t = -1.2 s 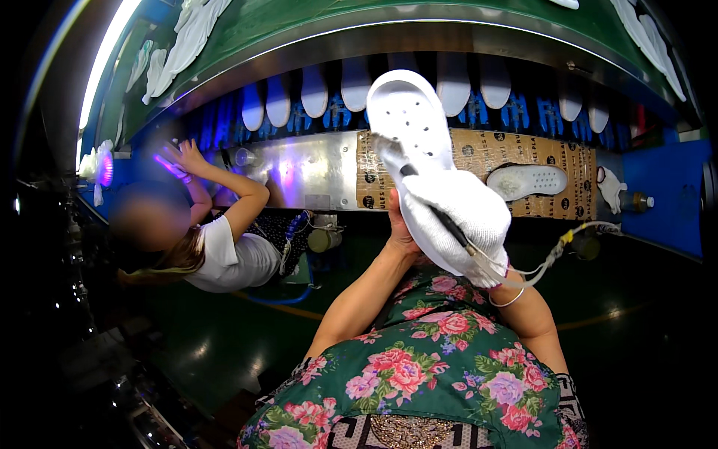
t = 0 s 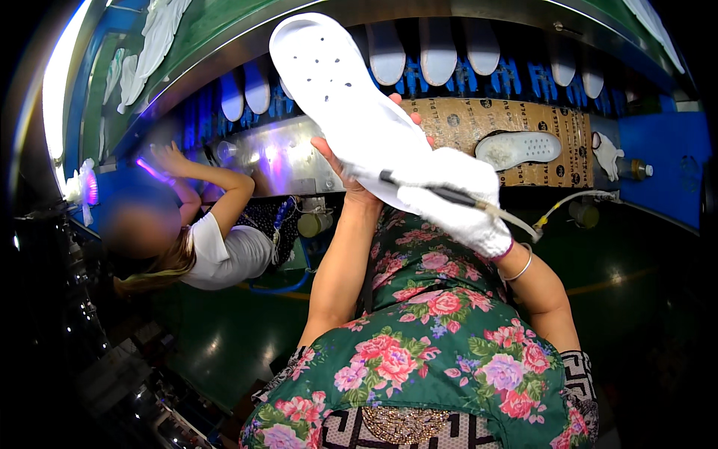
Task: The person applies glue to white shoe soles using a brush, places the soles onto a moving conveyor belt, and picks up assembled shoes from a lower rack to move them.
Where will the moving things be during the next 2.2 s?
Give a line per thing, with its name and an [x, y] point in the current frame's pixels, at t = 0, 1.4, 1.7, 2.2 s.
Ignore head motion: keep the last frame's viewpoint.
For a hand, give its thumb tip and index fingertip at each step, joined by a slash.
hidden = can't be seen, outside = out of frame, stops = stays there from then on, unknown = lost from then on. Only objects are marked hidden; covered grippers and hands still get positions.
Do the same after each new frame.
white shoe sole: [357, 114] [413, 90] [420, 90] [384, 86]
black glue brush with hose: [429, 190] [420, 215] [408, 219] [414, 180]
left hand: [302, 144]/[381, 91] [325, 82]/[436, 88] [341, 73]/[436, 86] [309, 70]/[412, 69]
right hand: [407, 197]/[401, 179] [412, 228]/[402, 213] [400, 229]/[382, 218] [401, 195]/[393, 178]

